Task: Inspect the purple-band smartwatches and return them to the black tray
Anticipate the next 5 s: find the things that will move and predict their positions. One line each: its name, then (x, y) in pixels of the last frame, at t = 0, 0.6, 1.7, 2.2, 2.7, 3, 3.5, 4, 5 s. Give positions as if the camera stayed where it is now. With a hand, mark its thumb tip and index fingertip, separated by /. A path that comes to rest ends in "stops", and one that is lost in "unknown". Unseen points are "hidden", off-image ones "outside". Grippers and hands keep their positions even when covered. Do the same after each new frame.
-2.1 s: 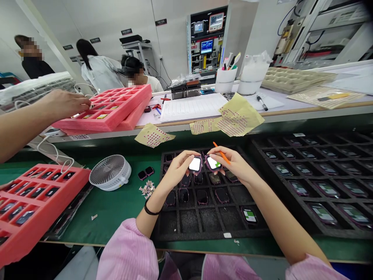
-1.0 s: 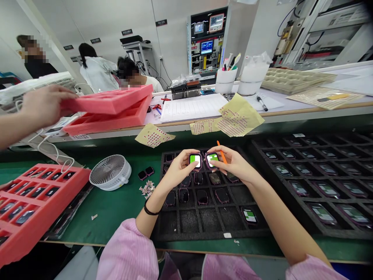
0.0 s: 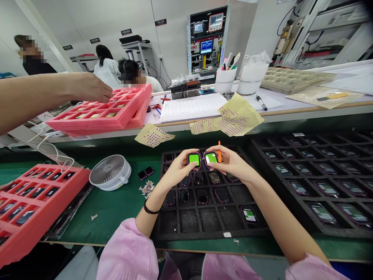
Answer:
orange stick tool: (220, 152) (220, 152) (213, 161) (216, 167) (214, 166) (214, 166) (263, 162) (263, 169) (263, 172)
purple smartwatch: (194, 160) (194, 157) (199, 168) (203, 173) (202, 172) (203, 171) (200, 169) (201, 171) (203, 172)
purple smartwatch: (210, 159) (209, 157) (207, 165) (209, 171) (209, 169) (209, 168) (207, 167) (208, 169) (210, 171)
left hand: (200, 162)/(199, 151) (198, 163)/(194, 144) (201, 173)/(206, 159) (208, 179)/(212, 161) (207, 178)/(212, 161) (207, 178)/(213, 162) (206, 177)/(208, 158) (206, 178)/(208, 160) (209, 180)/(212, 160)
right hand: (207, 163)/(207, 153) (209, 162)/(205, 149) (204, 167)/(198, 154) (209, 174)/(196, 164) (204, 178)/(198, 163) (203, 177)/(197, 164) (259, 157)/(235, 169) (248, 163)/(224, 173) (249, 167)/(227, 176)

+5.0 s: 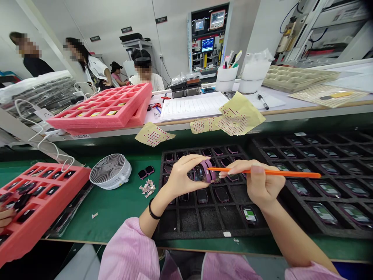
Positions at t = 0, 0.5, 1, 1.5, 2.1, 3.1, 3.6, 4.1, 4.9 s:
orange stick tool: (265, 172) (266, 164) (223, 160) (224, 158) (245, 170) (271, 188) (267, 188) (263, 188) (260, 165)
purple smartwatch: (203, 172) (203, 168) (202, 164) (200, 160) (183, 187) hidden hidden hidden hidden
purple smartwatch: (210, 170) (210, 167) (211, 161) (211, 161) (231, 172) hidden hidden hidden hidden
purple smartwatch: (249, 215) (249, 215) (249, 215) (249, 215) (249, 215) (251, 224) hidden hidden (238, 185)
purple smartwatch: hidden hidden hidden hidden hidden (258, 193) (257, 192) (255, 192) (247, 166)
left hand: (210, 180)/(212, 160) (208, 176)/(209, 158) (212, 175)/(207, 152) (207, 170)/(204, 152) (187, 192)/(186, 177) (248, 229)/(244, 215) (265, 230)/(255, 210) (258, 224)/(250, 210) (238, 200)/(231, 178)
right hand: (251, 167)/(227, 176) (251, 157)/(233, 165) (206, 164)/(221, 162) (210, 157)/(221, 161) (230, 168)/(242, 174) (261, 186)/(258, 185) unknown

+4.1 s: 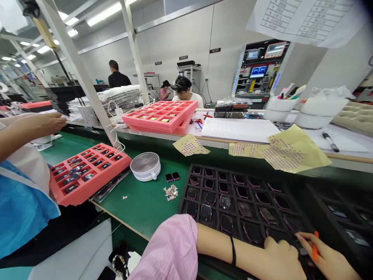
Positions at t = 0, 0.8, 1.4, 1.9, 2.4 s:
orange stick tool: (315, 247) (318, 210) (270, 179) (267, 180) (285, 191)
purple smartwatch: hidden (279, 218) (231, 180) (232, 178) (237, 187)
purple smartwatch: (301, 247) (296, 205) (249, 178) (247, 180) (260, 187)
left hand: outside/(290, 267) (279, 239)/(272, 212) (232, 175)/(234, 175) (238, 180)/(234, 174) (240, 202)/(240, 185)
right hand: (298, 237)/(294, 238) (298, 207)/(293, 196) (252, 179)/(248, 172) (250, 179)/(245, 174) (268, 185)/(259, 181)

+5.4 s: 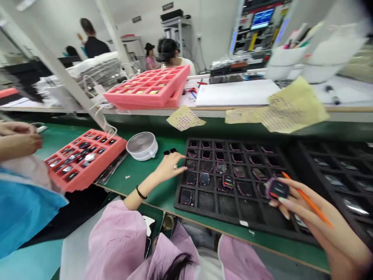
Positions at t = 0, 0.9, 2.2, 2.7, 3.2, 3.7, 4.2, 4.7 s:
orange stick tool: (307, 199) (289, 135) (275, 138) (273, 138) stops
purple smartwatch: (228, 182) (242, 143) (234, 139) (235, 138) (235, 141) (236, 139) (236, 143) (239, 143)
purple smartwatch: (278, 190) (264, 133) (252, 138) (252, 139) stops
left hand: (184, 167)/(184, 158) (244, 157)/(238, 142) (234, 139)/(236, 134) (240, 144)/(237, 135) (235, 139)/(237, 137) (236, 144)/(237, 134) (237, 141)/(239, 140) (242, 150)/(240, 141)
right hand: (277, 195)/(273, 181) (270, 131)/(263, 126) (256, 138)/(251, 132) (253, 140)/(250, 133) (256, 136)/(250, 135) (251, 142)/(250, 132) (254, 137)/(251, 135) (250, 143)/(251, 135)

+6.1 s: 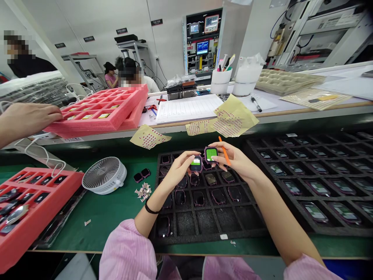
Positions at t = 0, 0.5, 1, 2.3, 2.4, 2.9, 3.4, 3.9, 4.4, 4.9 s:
purple smartwatch: (195, 163) (197, 160) (195, 162) (195, 159) (195, 159) (194, 160) (191, 163) (194, 158) (190, 158) (190, 158)
left hand: (196, 156)/(201, 155) (199, 159)/(200, 151) (195, 155)/(200, 155) (199, 163)/(199, 148) (198, 161)/(199, 150) (200, 162)/(199, 152) (197, 155)/(197, 154) (196, 158)/(198, 147) (197, 158)/(197, 150) (195, 156)/(196, 147)

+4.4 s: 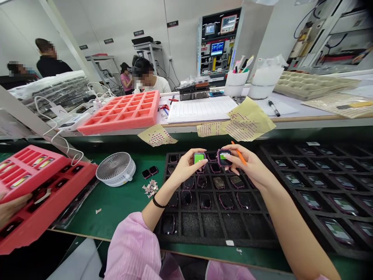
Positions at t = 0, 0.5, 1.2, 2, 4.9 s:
orange stick tool: (239, 153) (239, 153) (223, 165) (228, 167) hidden
purple smartwatch: (199, 159) (200, 159) (207, 165) (212, 173) (213, 177)
purple smartwatch: (224, 157) (224, 157) (215, 162) (219, 170) (220, 174)
left hand: (207, 159)/(207, 151) (205, 157)/(206, 148) (211, 172)/(214, 157) (215, 178)/(221, 161) (218, 185)/(221, 164)
right hand: (224, 155)/(221, 150) (224, 155)/(222, 150) (211, 164)/(207, 155) (217, 176)/(205, 162) unknown

